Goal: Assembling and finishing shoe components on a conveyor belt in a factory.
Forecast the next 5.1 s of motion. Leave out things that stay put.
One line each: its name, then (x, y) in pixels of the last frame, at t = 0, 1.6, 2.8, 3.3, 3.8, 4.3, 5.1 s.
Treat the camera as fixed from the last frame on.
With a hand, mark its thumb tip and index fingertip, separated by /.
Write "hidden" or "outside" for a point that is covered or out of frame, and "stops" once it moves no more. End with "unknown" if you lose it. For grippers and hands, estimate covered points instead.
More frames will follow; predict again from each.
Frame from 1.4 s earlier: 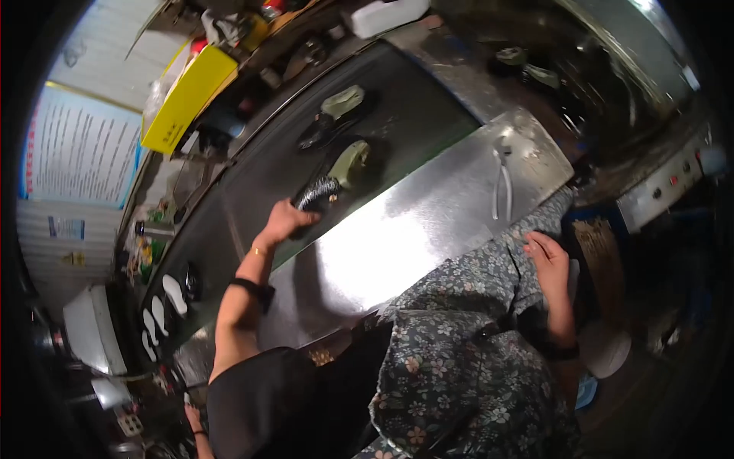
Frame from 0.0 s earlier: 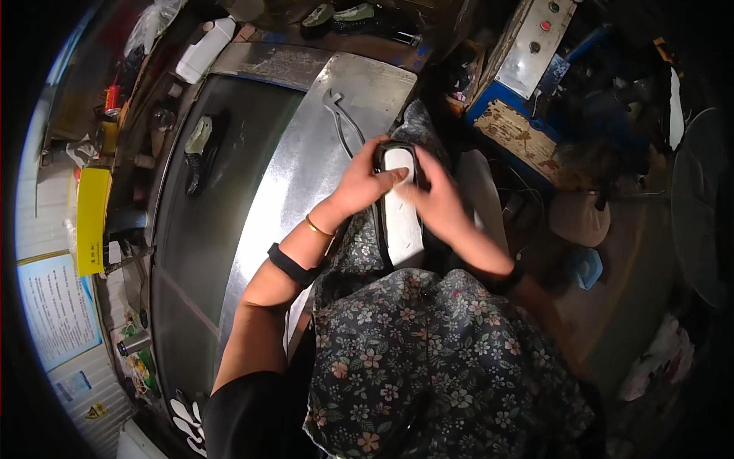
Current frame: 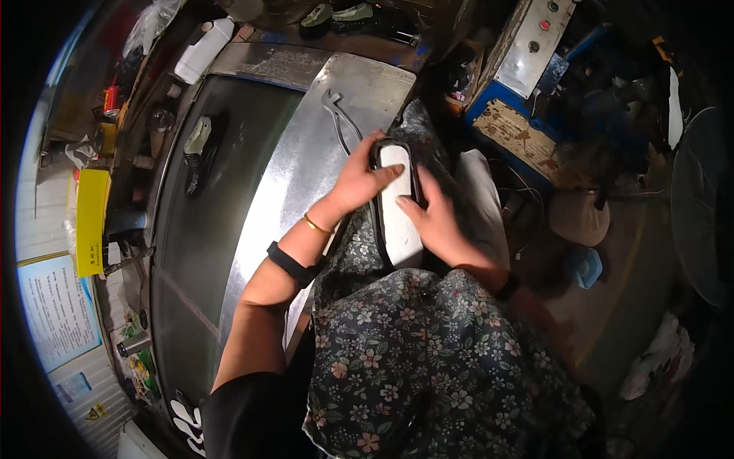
black leather shoe on a green last: (398, 207) (377, 211) (263, 181) (279, 196) (279, 196) (276, 161) (684, 128)
black leather shoe on a green last: (671, 110) (671, 110) (672, 101) (613, 89) (408, 256) (403, 30) (385, 17)
left hand: (403, 171)/(390, 138) (362, 195)/(352, 188) (307, 236)/(281, 198) (408, 177)/(416, 157) (387, 247)/(369, 193) (290, 183)/(262, 168) (359, 206)/(359, 189)
right hand: (402, 197)/(414, 170) (388, 201)/(408, 170) (621, 93)/(632, 78) (573, 155)/(622, 129) (441, 257)/(428, 230) (387, 44)/(415, 29) (673, 124)/(682, 110)

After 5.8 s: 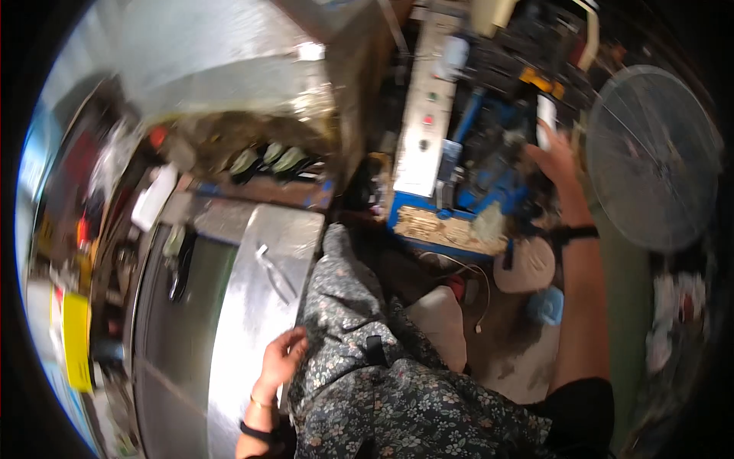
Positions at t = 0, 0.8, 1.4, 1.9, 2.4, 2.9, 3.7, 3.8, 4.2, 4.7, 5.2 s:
black leather shoe on a green last: (544, 129) (507, 94) (528, 128) (528, 128) (528, 128) (528, 128) (528, 128) (528, 128) (528, 128) (580, 149) (273, 335)
black leather shoe on a green last: (179, 259) (173, 246) (293, 340) (331, 354) (331, 346) (324, 340) (325, 331) (325, 332) (316, 329) (255, 300) (238, 321)
left hand: (302, 344)/(299, 330) (202, 270)/(177, 269) (271, 280)/(307, 285) (332, 286)/(351, 283) (326, 280)/(344, 285) (319, 302)/(311, 285) (312, 299)/(309, 304) (312, 298)/(308, 305) (326, 346)/(313, 330) (289, 354)/(266, 330) (272, 276)/(303, 266)
right hand: (529, 149)/(539, 122) (546, 106)/(543, 89) (293, 299)/(290, 284) (336, 315)/(335, 298) (338, 307)/(336, 288) (354, 313)/(350, 312) (331, 310)/(342, 293) (330, 310)/(341, 293) (330, 309)/(331, 290) (568, 144)/(582, 126) (355, 337)/(360, 281)

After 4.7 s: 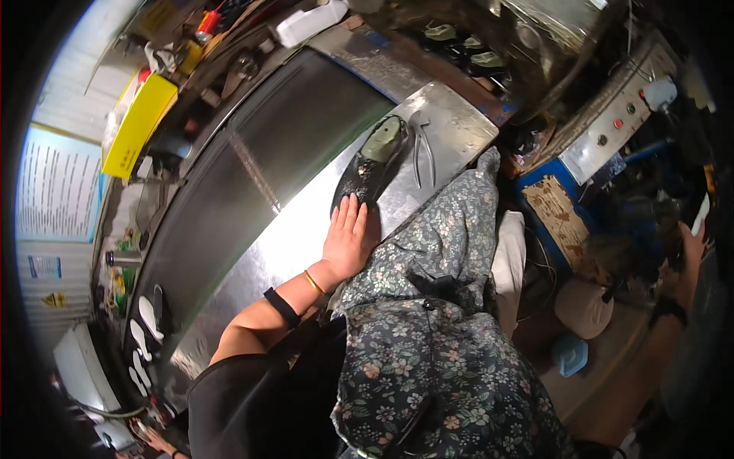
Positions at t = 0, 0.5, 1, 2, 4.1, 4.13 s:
black leather shoe on a green last: (694, 220) (491, 207) (432, 229) (406, 51) stops
black leather shoe on a green last: (370, 168) (344, 181) (348, 168) (664, 178) hidden hidden
left hand: (366, 242)/(357, 205) (416, 150)/(449, 157) (361, 199)/(353, 188) (406, 234)/(407, 207) (257, 274)/(231, 271) (257, 273)/(232, 270)
right hand: (684, 209)/(698, 204) (471, 256)/(518, 203) (498, 234)/(473, 218) (654, 214)/(678, 190) (425, 222)/(414, 210) (426, 224)/(414, 212)

